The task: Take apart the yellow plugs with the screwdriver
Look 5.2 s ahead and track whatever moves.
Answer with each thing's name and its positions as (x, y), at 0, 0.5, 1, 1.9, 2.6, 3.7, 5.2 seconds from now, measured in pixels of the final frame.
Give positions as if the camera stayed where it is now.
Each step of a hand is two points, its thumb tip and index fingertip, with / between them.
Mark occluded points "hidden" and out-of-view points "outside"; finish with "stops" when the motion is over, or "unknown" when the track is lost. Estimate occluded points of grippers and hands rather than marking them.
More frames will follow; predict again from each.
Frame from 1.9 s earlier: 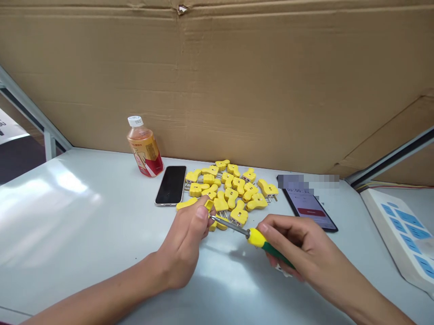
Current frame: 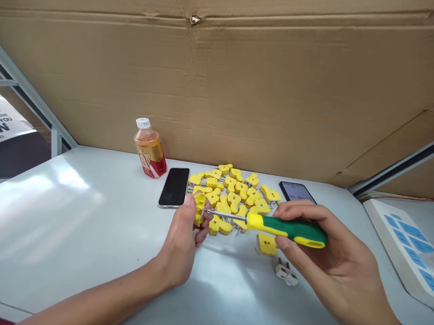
green and yellow screwdriver: (263, 223) (266, 224) (258, 227) (252, 235) (261, 237) (258, 230) (260, 235)
right hand: (276, 230)/(279, 223) (281, 223)/(272, 225) (271, 226)/(266, 226) (268, 245)/(252, 233) (267, 245)/(265, 237) (269, 233)/(272, 229) (262, 235)/(264, 231)

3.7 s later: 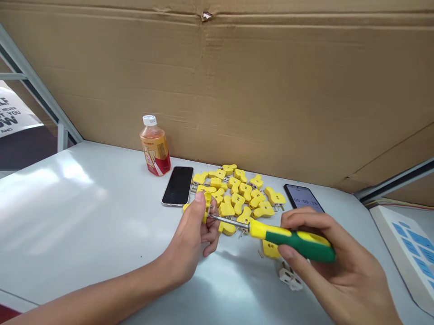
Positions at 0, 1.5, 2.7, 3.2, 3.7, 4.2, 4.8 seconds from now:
green and yellow screwdriver: (266, 232) (267, 238) (271, 267) (262, 266) (267, 308) (286, 257) (281, 261)
open yellow plug shell: (206, 207) (210, 211) (234, 247) (237, 256) (236, 262) (220, 221) (218, 220)
small cord clamp with screws: hidden hidden (235, 254) (238, 262) (240, 270) hidden hidden
left hand: (209, 185)/(213, 219) (210, 189)/(217, 221) (237, 217)/(244, 269) (246, 222)/(244, 285) (246, 226)/(250, 285) (223, 198)/(227, 235) (223, 198)/(230, 234)
right hand: (277, 235)/(280, 231) (269, 238)/(271, 233) (254, 265)/(247, 256) (246, 266)/(243, 268) (247, 271)/(243, 276) (285, 263)/(278, 269) (284, 263)/(281, 274)

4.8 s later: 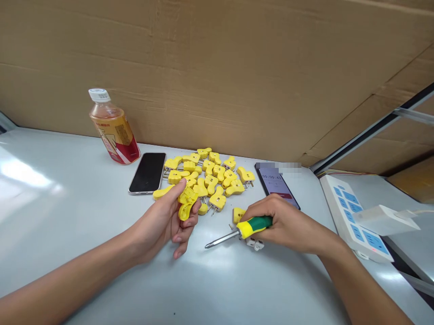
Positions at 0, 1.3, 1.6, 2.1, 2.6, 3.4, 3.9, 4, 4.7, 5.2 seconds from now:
green and yellow screwdriver: (244, 230) (268, 179) (266, 181) (269, 179) (253, 176) (261, 199) (246, 211) (242, 215) (225, 208) (226, 207)
open yellow plug shell: (186, 202) (237, 259) (254, 250) (251, 253) stops
yellow plug body: (218, 200) (218, 200) (218, 200) (218, 200) (219, 214) (197, 195) (185, 195) (185, 194) (173, 188) (178, 192)
white pronged plug insert: (255, 244) (255, 244) (260, 235) stops
left hand: (190, 180)/(195, 214) (227, 314)/(227, 301) (228, 292)/(245, 270) (219, 238)/(225, 218) (216, 228)/(215, 211) (187, 198)/(198, 184) (183, 189)/(197, 188) (182, 183)/(196, 187) (170, 176)/(184, 185) (180, 168)/(191, 180)
right hand: (246, 231)/(244, 241) (253, 176)/(246, 198) (247, 181)/(246, 197) (248, 179)/(255, 195) (244, 188)/(250, 185) (268, 196)/(267, 196) (253, 216)/(250, 209) (248, 223)/(246, 211) (230, 207)/(218, 213) (242, 193)/(226, 205)

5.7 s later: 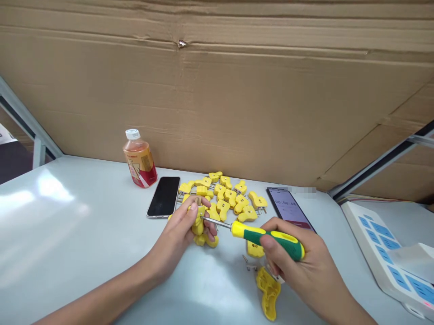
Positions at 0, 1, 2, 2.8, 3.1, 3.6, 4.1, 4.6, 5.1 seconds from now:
green and yellow screwdriver: (250, 233) (249, 225) (252, 230) (256, 228) (280, 202) (278, 244) (272, 248) (276, 247) (285, 226)
yellow plug body: (198, 221) (198, 221) (198, 222) (201, 223) (203, 217) (234, 237) (233, 247) (232, 256) (210, 231)
yellow plug cover: hidden hidden hidden hidden hidden hidden hidden (236, 244) (249, 222)
white pronged plug insert: hidden hidden hidden hidden hidden hidden hidden (222, 253) (212, 226)
left hand: (202, 200)/(210, 208) (198, 199)/(207, 209) (199, 200)/(208, 212) (199, 201)/(209, 212) (199, 199)/(211, 206) (235, 245)/(240, 222) (234, 262)/(234, 242) (235, 267)/(229, 255) (222, 233)/(218, 223)
right hand: (254, 233)/(258, 246) (264, 226)/(257, 230) (270, 232)/(264, 215) (270, 218)/(263, 226) (294, 201)/(282, 206) (241, 243)/(238, 233) (239, 245)/(232, 242) (244, 240)/(238, 244) (255, 221)/(251, 220)

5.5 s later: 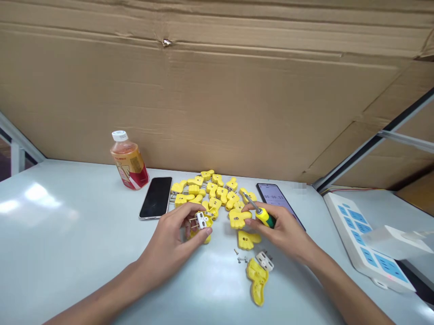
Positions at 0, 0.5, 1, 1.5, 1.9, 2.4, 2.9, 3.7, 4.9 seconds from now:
green and yellow screwdriver: (262, 215) (256, 221) (261, 219) (258, 224) (261, 225) (259, 208) (256, 223) (255, 223) (245, 233)
yellow plug cover: (238, 218) (239, 226) (241, 222) (241, 225) (244, 229) stops
white pronged plug insert: (201, 220) (204, 224) (205, 225) (206, 225) (207, 231) (207, 227) (202, 215) (201, 216) (201, 223)
left hand: (209, 225)/(206, 216) (211, 228)/(209, 219) (212, 232)/(211, 221) (210, 232)/(210, 221) (212, 234)/(212, 225) (213, 235)/(213, 223) (212, 223)/(214, 205) (211, 220)/(216, 210) (200, 225)/(211, 211)
right hand: (242, 217)/(239, 217) (243, 225)/(244, 231) (244, 225)/(253, 233) (244, 226)/(243, 225) (251, 231)/(256, 239) (255, 215)/(254, 209) (257, 228)/(246, 219) (255, 227)/(246, 218) (253, 236)/(237, 232)

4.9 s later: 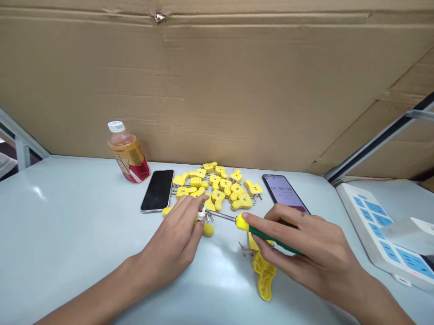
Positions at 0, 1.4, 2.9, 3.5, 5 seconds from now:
green and yellow screwdriver: (250, 226) (232, 275) (280, 228) (262, 229) (236, 233)
yellow plug body: (200, 218) hidden (205, 244) (193, 223) (184, 213)
white pronged plug insert: (201, 215) hidden (269, 238) (263, 243) hidden
right hand: (258, 228)/(240, 224) (243, 260)/(233, 273) (273, 232)/(296, 245) (262, 232)/(254, 229) (250, 238)/(231, 231)

